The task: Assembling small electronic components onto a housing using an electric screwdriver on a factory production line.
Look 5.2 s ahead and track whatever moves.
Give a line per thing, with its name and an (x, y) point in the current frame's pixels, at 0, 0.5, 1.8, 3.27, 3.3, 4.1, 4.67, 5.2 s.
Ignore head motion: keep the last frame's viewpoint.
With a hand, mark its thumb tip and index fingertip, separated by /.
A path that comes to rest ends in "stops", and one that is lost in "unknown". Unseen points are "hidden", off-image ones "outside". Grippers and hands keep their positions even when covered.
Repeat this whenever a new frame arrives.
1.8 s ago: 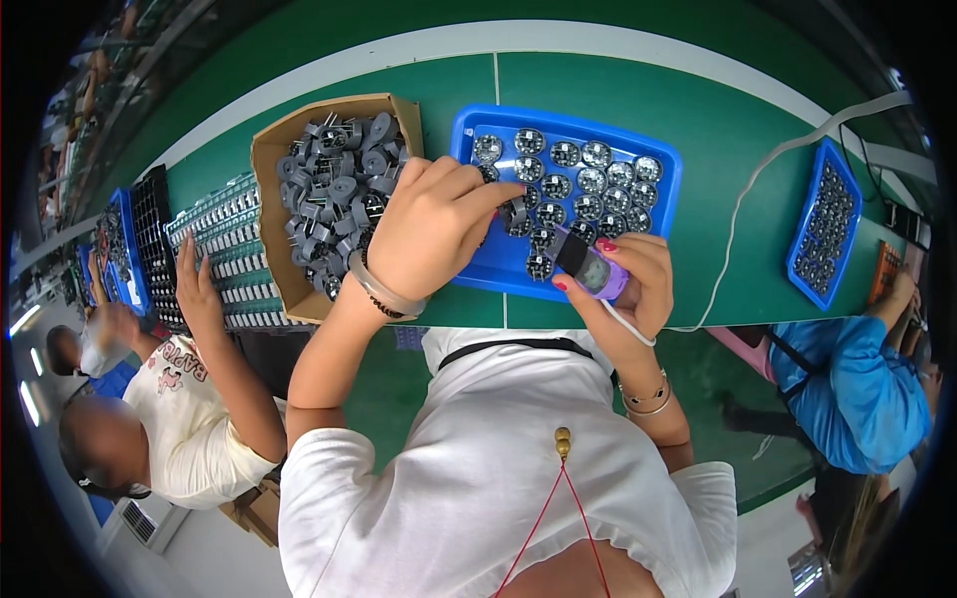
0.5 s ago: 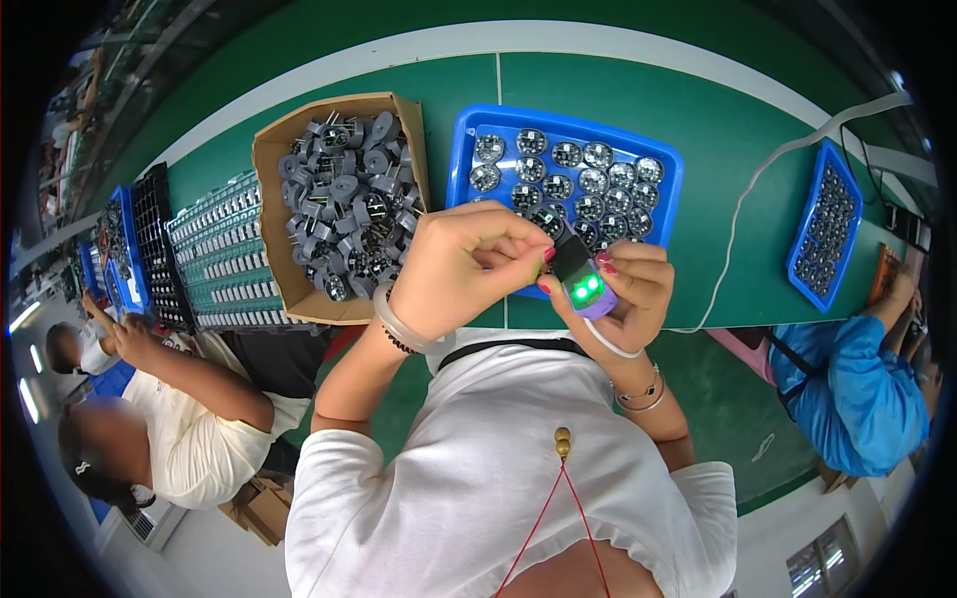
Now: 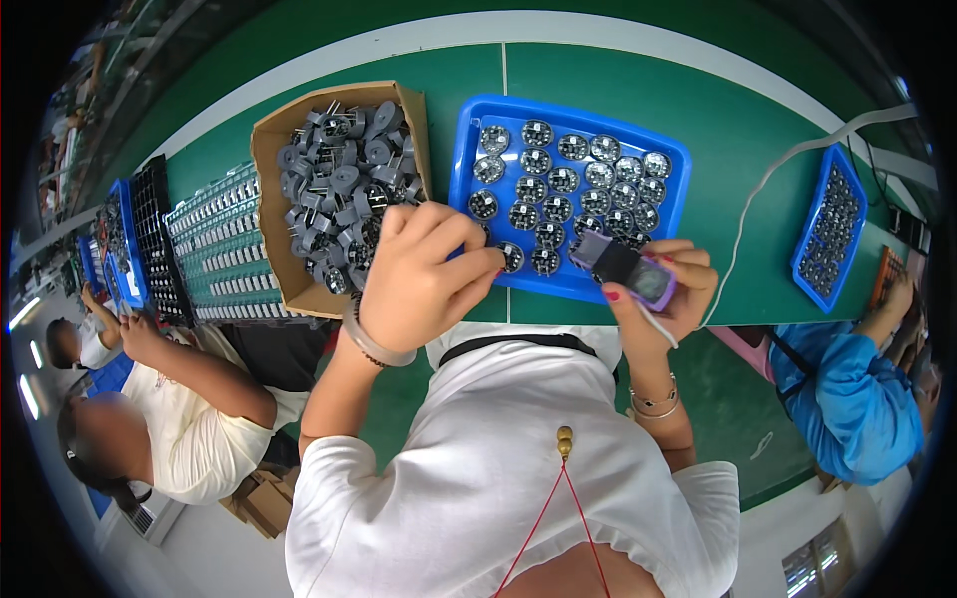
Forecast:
purple USB tester with white cable: (628, 271) (602, 274) (549, 304) (600, 250) (599, 253) (536, 249) (544, 252) (583, 229)
left hand: (488, 275)/(494, 264) (463, 263)/(469, 239) (472, 248)/(487, 218) (467, 259)/(470, 248) (467, 260)/(472, 248) (471, 238)/(481, 228) (477, 253)/(483, 240) (478, 245)/(479, 228)
right hand: (585, 295)/(657, 265) (560, 295)/(631, 263) (528, 305)/(528, 279) (560, 286)/(627, 231) (559, 287)/(625, 232) (501, 262)/(547, 231) (508, 274)/(551, 231) (547, 251)/(605, 211)

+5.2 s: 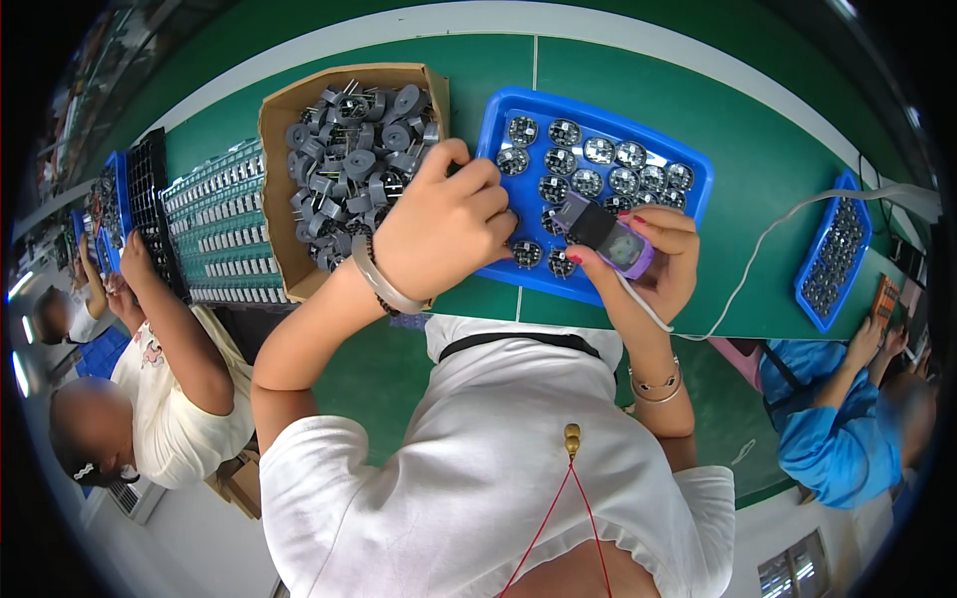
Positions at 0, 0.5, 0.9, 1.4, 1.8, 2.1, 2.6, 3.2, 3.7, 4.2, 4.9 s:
purple USB tester with white cable: (606, 236) (594, 214) (583, 220) (636, 207) (598, 214) (599, 218) (772, 363) (761, 310) (764, 307) (766, 304) (758, 322)
blue plastic tray of round modules: (592, 194) (592, 194) (592, 194) (592, 194) (592, 194) (592, 194) (572, 199) (563, 98) outside outside outside
orange fixture board holding twelve modules: (884, 303) (884, 303) (884, 303) (884, 303) (884, 303) (884, 303) (884, 303) (845, 234) (843, 233) (838, 226) (810, 228)
left hand: (495, 242)/(498, 224) (501, 196)/(504, 186) (504, 217)/(507, 203) (502, 125)/(508, 118) (516, 192)/(522, 181) (520, 202)/(526, 188) (511, 195)/(544, 147) (571, 196)/(659, 155) (588, 18)/outside (795, 150)/(806, 122) (772, 134)/(772, 132)
right hand: (566, 254)/(631, 221) (558, 234)/(601, 192) (551, 238)/(594, 194) (594, 226)/(659, 187) (554, 227)/(612, 187) (553, 235)/(616, 193) (788, 374)/(794, 341) (797, 300)/(797, 289) (799, 295)/(794, 283) (801, 300)/(794, 286) (779, 302)/(784, 285)

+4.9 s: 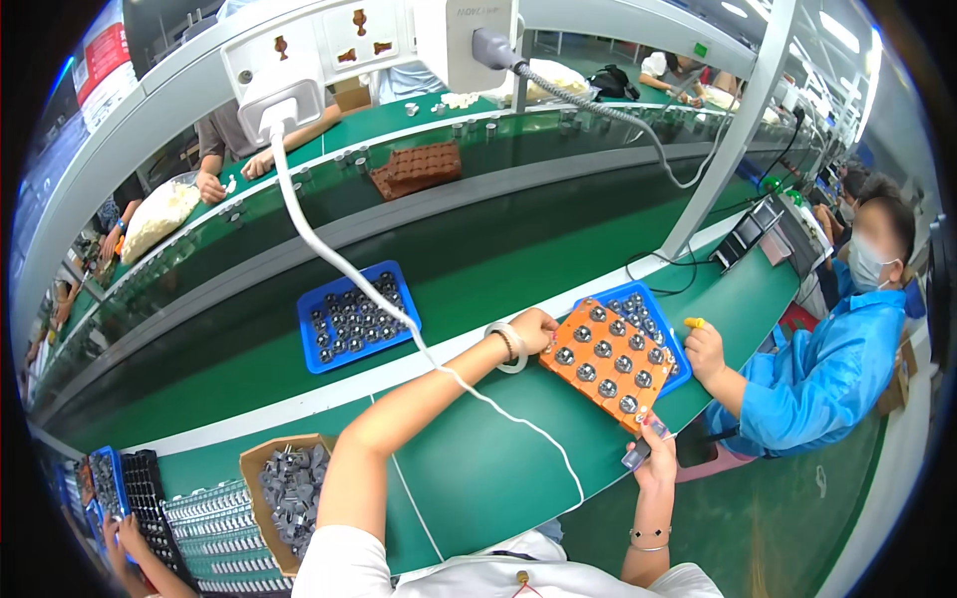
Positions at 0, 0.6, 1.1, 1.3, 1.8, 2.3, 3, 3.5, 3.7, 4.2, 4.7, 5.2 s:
purple USB tester with white cable: (643, 446) (560, 461) (590, 439) (537, 521) (499, 407) (492, 424) (474, 437) (499, 422) (499, 423) (503, 425) (524, 413) (518, 421)
orange fixture board holding twelve modules: (610, 362) (458, 432) (460, 443) (455, 444) (448, 446) (468, 463) stops
round gray circuit module: hidden (402, 417) (402, 417) (402, 417) (402, 417) (414, 448) hidden hidden hidden hidden hidden hidden
round gray circuit module: hidden (431, 411) (431, 411) (431, 411) (431, 411) (431, 411) (438, 453) hidden hidden hidden hidden hidden
round gray circuit module: hidden (451, 412) (451, 412) (451, 412) (451, 412) (451, 412) (463, 421) (470, 427) (472, 430) hidden hidden hidden
left hand: (549, 335)/(554, 330) (407, 464)/(401, 447) (404, 476)/(398, 457) (408, 444)/(405, 420) (419, 431)/(416, 415) (430, 464)/(433, 451) (441, 468)/(435, 444) (454, 443)/(453, 424) (462, 448)/(462, 424) (467, 450)/(465, 413) (477, 435)/(480, 416) (494, 443)/(492, 395)
right hand: (642, 420)/(643, 405) (538, 455)/(534, 436) (567, 449)/(565, 430) (515, 548)/(493, 516) (479, 420)/(482, 384) (483, 445)/(488, 400) (466, 466)/(474, 418) (491, 444)/(504, 399) (493, 444)/(503, 402) (498, 442)/(511, 401) (517, 430)/(530, 391) (505, 445)/(511, 404)

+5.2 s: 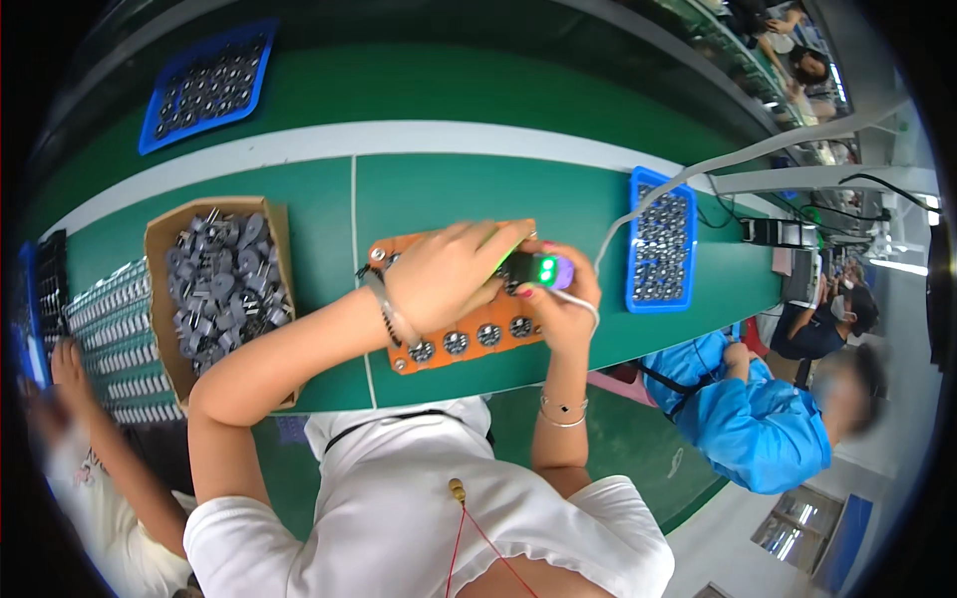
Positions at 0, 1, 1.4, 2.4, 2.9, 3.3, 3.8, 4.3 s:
purple USB tester with white cable: (538, 271) (569, 248) (600, 252) (567, 293) (581, 309) (554, 306) (586, 313) (517, 319)
round gray circuit module: hidden (531, 247) (524, 245) (507, 242) stops
left hand: (498, 284)/(530, 227) (515, 255)/(543, 220) (512, 258)/(536, 216) (520, 291)/(527, 281) (489, 293)/(497, 283) (490, 313)/(500, 295) (478, 306)/(492, 285) (438, 315)/(440, 307)
right hand: (510, 291)/(539, 245) (558, 257)/(592, 210) (598, 259)/(632, 224) (556, 302)/(587, 257) (583, 320)/(612, 271) (538, 321)/(571, 270) (584, 331)/(618, 280) (494, 338)/(523, 297)

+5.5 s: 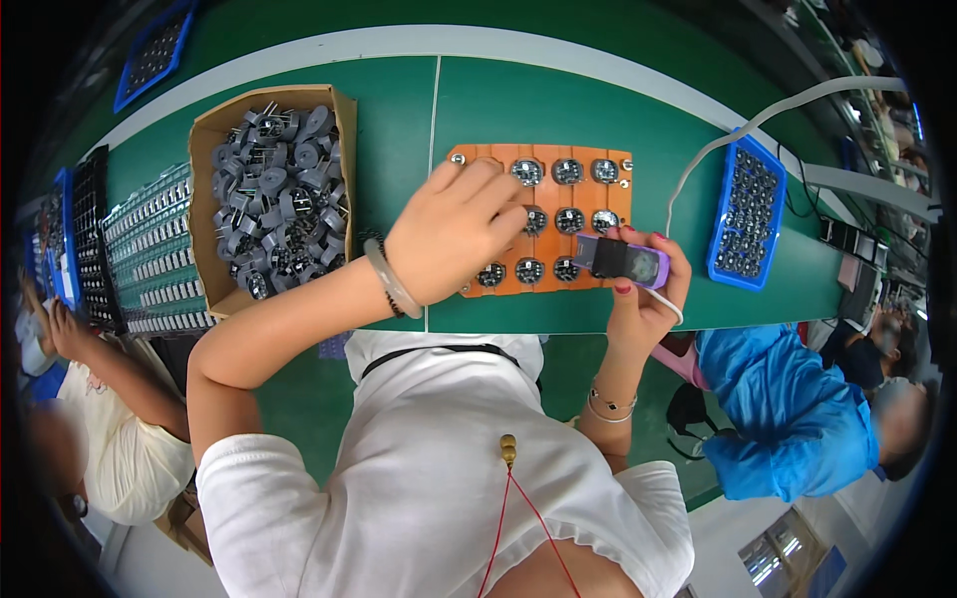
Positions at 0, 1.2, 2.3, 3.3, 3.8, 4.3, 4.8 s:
purple USB tester with white cable: (624, 262) (605, 271) (611, 294) (648, 294) (615, 298) (626, 289) (662, 285)
left hand: (501, 238)/(504, 224) (490, 283)/(496, 257) (523, 296)/(530, 279) (541, 294)/(556, 272) (574, 300)/(591, 280) (582, 299)/(612, 246) (578, 282)/(599, 262)
right hand: (615, 283)/(655, 233) (589, 291)/(638, 244) (586, 317)/(638, 269) (635, 313)/(677, 272) (589, 308)/(624, 272) (597, 304)/(637, 265) (651, 299)/(689, 267)

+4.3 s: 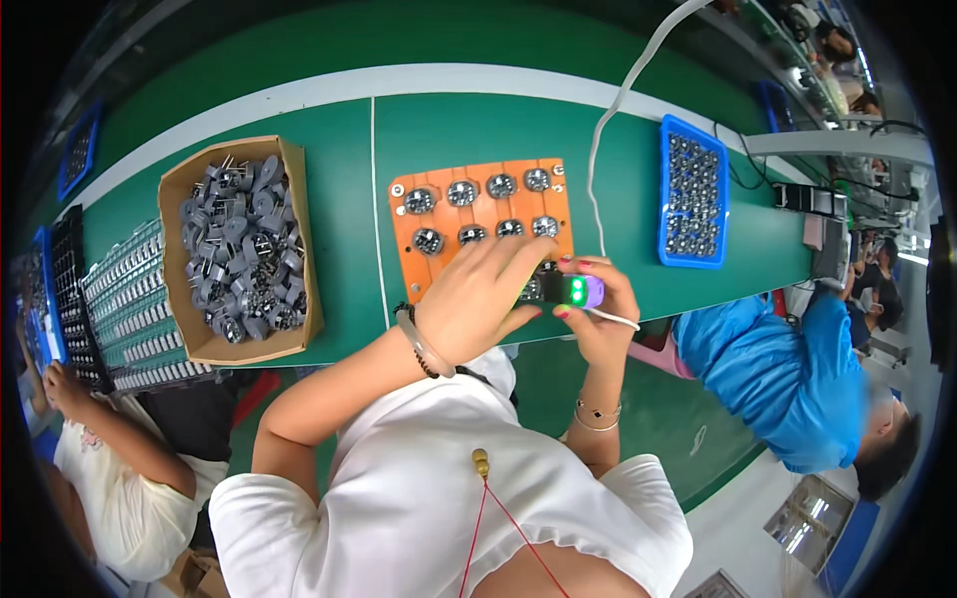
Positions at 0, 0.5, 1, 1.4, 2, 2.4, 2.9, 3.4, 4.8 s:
purple USB tester with white cable: (571, 290) (609, 281) (600, 288) (653, 291) (575, 243) (587, 194) (664, 288) (664, 289) (631, 245)
orange fixture board holding twelve modules: (481, 230) (481, 230) (481, 230) (481, 230) (466, 180) (459, 75) (436, 10) (475, 2) (475, 2)
blue plastic tray of round modules: (694, 193) (694, 193) (694, 193) (694, 193) (694, 193) (694, 193) (681, 199) (656, 195) (520, 212)
left hand: (531, 307)/(548, 250) (528, 293)/(543, 270) (558, 291)/(575, 257) (543, 305)/(564, 257) (439, 256)/(427, 191) (450, 135)/(418, 52) (418, 46)/outside (510, 64)/(548, 8) (553, 203)/(567, 178)
right hand: (547, 309)/(578, 265) (600, 295)/(633, 258) (579, 305)/(610, 264) (677, 295)/(691, 262) (557, 240)/(558, 230) (576, 181)/(579, 170) (673, 260)/(694, 270) (658, 269)/(689, 259) (618, 240)/(635, 208)

